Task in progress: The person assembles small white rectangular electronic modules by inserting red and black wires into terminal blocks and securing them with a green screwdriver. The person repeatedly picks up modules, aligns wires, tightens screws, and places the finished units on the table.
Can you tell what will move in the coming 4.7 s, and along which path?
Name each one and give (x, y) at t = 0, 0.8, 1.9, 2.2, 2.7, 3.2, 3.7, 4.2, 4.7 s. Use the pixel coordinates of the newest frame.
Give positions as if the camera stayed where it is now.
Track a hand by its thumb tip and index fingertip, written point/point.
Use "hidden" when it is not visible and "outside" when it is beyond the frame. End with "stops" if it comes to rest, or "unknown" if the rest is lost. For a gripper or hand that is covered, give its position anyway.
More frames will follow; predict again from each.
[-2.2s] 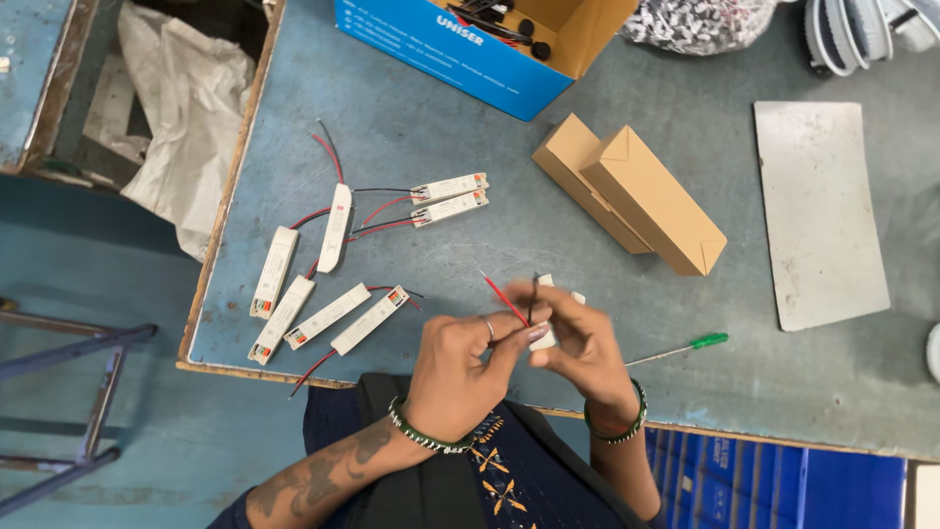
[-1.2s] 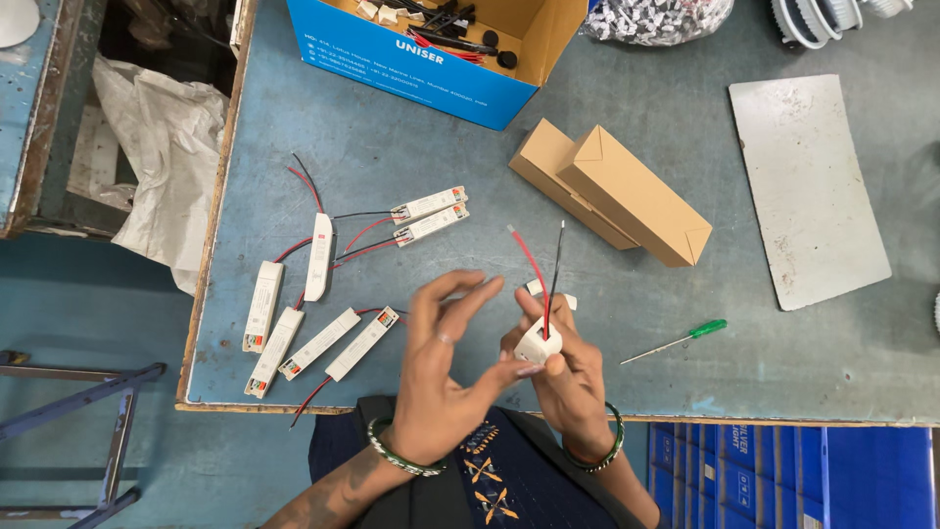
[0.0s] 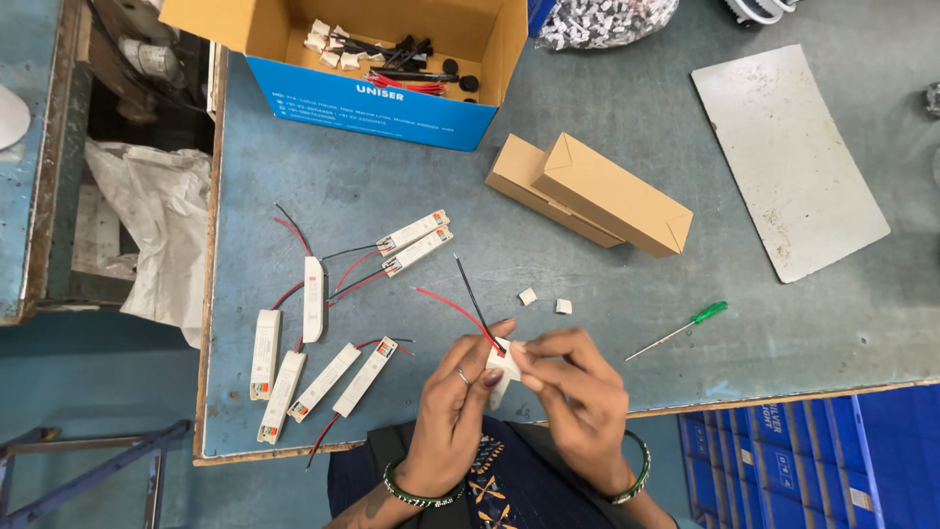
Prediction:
white rectangular module with red and black wires: (501, 372) (479, 363) (484, 350) (482, 349) (486, 361) (476, 363) (270, 268) stops
white rectangular module with red and black wires: (417, 251) (417, 251) (417, 251) (417, 251) (417, 251) (417, 251) (417, 251) (417, 251) (449, 264)
left hand: (491, 368)/(505, 326) (478, 353)/(482, 305) (453, 325)/(466, 285) (473, 339)/(481, 316) (484, 348)/(489, 327) (478, 357)/(486, 333) (275, 238)/(257, 229) (325, 249)/(323, 233) (435, 286)/(431, 265)
right hand: (524, 379)/(519, 358) (501, 357)/(478, 336) (484, 371)/(474, 350) (482, 370)/(483, 337) (493, 347)/(473, 326) (477, 346)/(462, 328) (488, 314)/(485, 293) (563, 300)/(562, 286) (522, 318)/(523, 308)

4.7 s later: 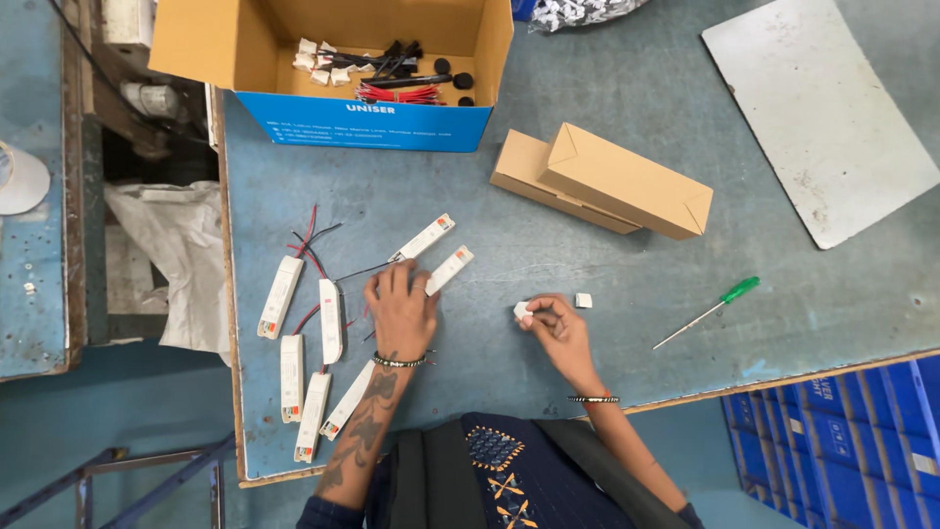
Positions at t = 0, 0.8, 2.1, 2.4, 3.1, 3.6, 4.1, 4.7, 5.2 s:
white rectangular module with red and black wires: (446, 270) (460, 297) (444, 303) (446, 305) (446, 347) (440, 345) (457, 367) (452, 384) (448, 402)
small white plastic end cap: (521, 310) (512, 319) (451, 314) (426, 321) (453, 316) (473, 344) (462, 380) (480, 394) (482, 409)
left hand: (433, 296)/(426, 276) (436, 324)/(433, 292) (414, 334)/(414, 312) (410, 329)/(417, 317) (432, 344)/(409, 317) (454, 355)/(447, 324) (437, 334)/(467, 330) (422, 349)/(467, 361) (412, 357)/(465, 368)
right hand: (526, 318)/(527, 308) (508, 324)/(514, 307) (461, 324)/(447, 304) (442, 326)/(425, 311) (457, 329)/(456, 303) (475, 350)/(481, 327) (475, 360)/(470, 370) (481, 379)/(496, 372) (485, 385)/(503, 385)

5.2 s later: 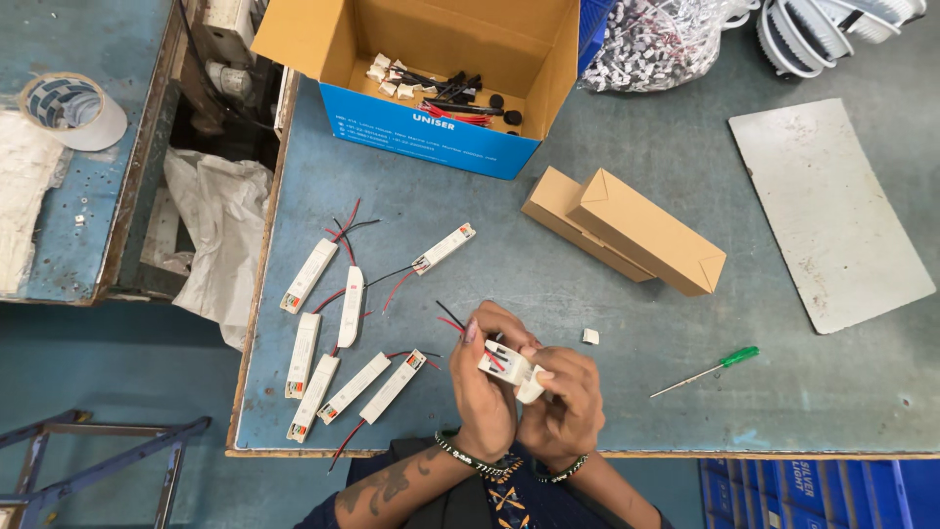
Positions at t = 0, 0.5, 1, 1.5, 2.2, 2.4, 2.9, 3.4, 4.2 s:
white rectangular module with red and black wires: (510, 366) (503, 371) (510, 368) (510, 357) (504, 353) (500, 357) (512, 376) (508, 368) (512, 336)
small white plastic end cap: (532, 385) (515, 380) (520, 371) (515, 357) (510, 353) (504, 357) (515, 377) (510, 363) (522, 307)
left hand: (473, 329)/(518, 348) (486, 342)/(501, 351) (493, 342)/(499, 347) (491, 331)/(493, 344) (483, 323)/(488, 341) (482, 328)/(486, 346) (504, 343)/(513, 352) (546, 383)/(539, 319) (520, 358)/(515, 324)
right hand: (529, 372)/(549, 370) (506, 389)/(528, 365) (513, 386)/(531, 369) (519, 370)/(529, 359) (507, 366)/(522, 357) (513, 380)/(519, 367) (526, 384)/(500, 327) (522, 379)/(505, 346) (555, 308)/(521, 301)

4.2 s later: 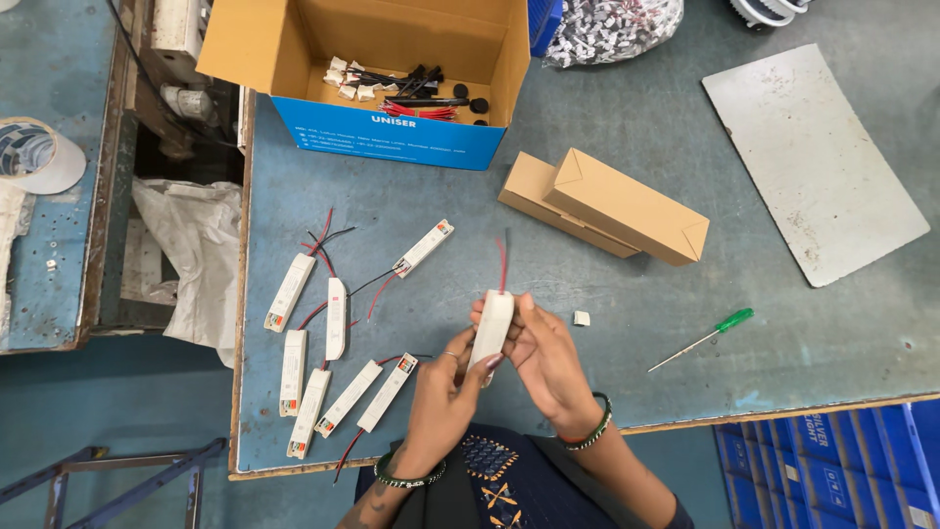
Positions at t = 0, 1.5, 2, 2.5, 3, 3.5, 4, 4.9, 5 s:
white rectangular module with red and black wires: (492, 332) (358, 245) (333, 244) stops
white rectangular module with red and black wires: (423, 248) (423, 248) (478, 293) (473, 302) (464, 306) (470, 303) (470, 300) (494, 352) (501, 352)
small white plastic end cap: (499, 301) (373, 228) (355, 226) stops
small white plastic end cap: (582, 317) (580, 319) (556, 346) (532, 334) (445, 318) (484, 328) (509, 337) (515, 340) (523, 337)
left hand: (494, 356)/(487, 322) (363, 248)/(355, 234) (462, 311)/(465, 285) (447, 322)/(439, 306) (432, 322)/(432, 317) (435, 320)/(435, 316) (450, 324)/(434, 302) (488, 360)/(495, 331) (485, 360)/(493, 331)
right hand: (525, 302)/(492, 298) (575, 329)/(579, 310) (551, 359)/(555, 330) (531, 339)/(529, 319) (453, 325)/(441, 308) (505, 342)/(476, 336) (506, 345)/(506, 325) (513, 348)/(514, 324) (518, 344)/(523, 322)

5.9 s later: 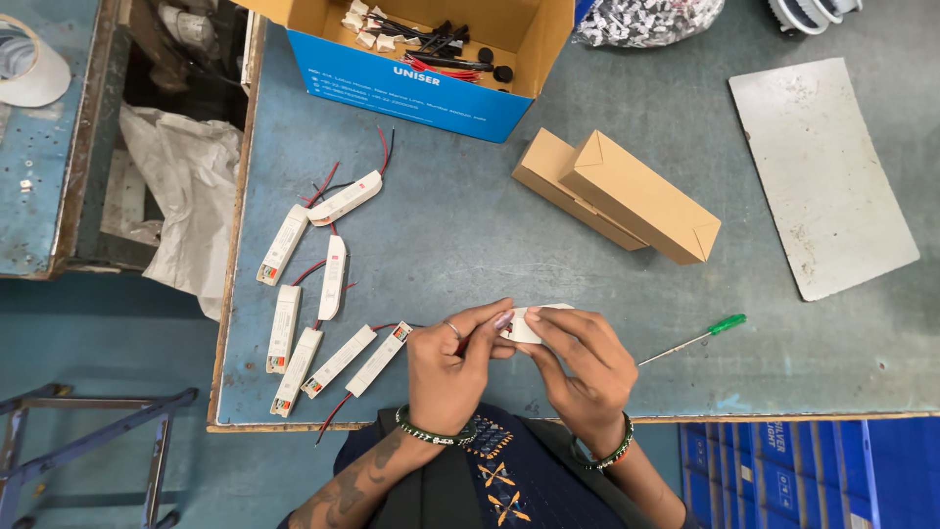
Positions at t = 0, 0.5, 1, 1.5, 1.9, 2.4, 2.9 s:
white rectangular module with red and black wires: (535, 322) (527, 313) (533, 359) (530, 354) (536, 357) (525, 339) (509, 298)
small white plastic end cap: (523, 326) (515, 319) (531, 362) (535, 350) (535, 352) (529, 323) (529, 276)
left hand: (498, 319)/(507, 299) (490, 317)/(501, 293) (509, 350)/(529, 335) (554, 403)/(481, 287) (544, 386)/(532, 329) (534, 362)/(517, 300) (500, 331)/(495, 311)
right hand: (522, 338)/(533, 315) (515, 334)/(530, 335) (529, 377)/(506, 325) (535, 361)/(518, 330) (533, 361)/(522, 327) (529, 338)/(505, 314) (530, 277)/(514, 261)

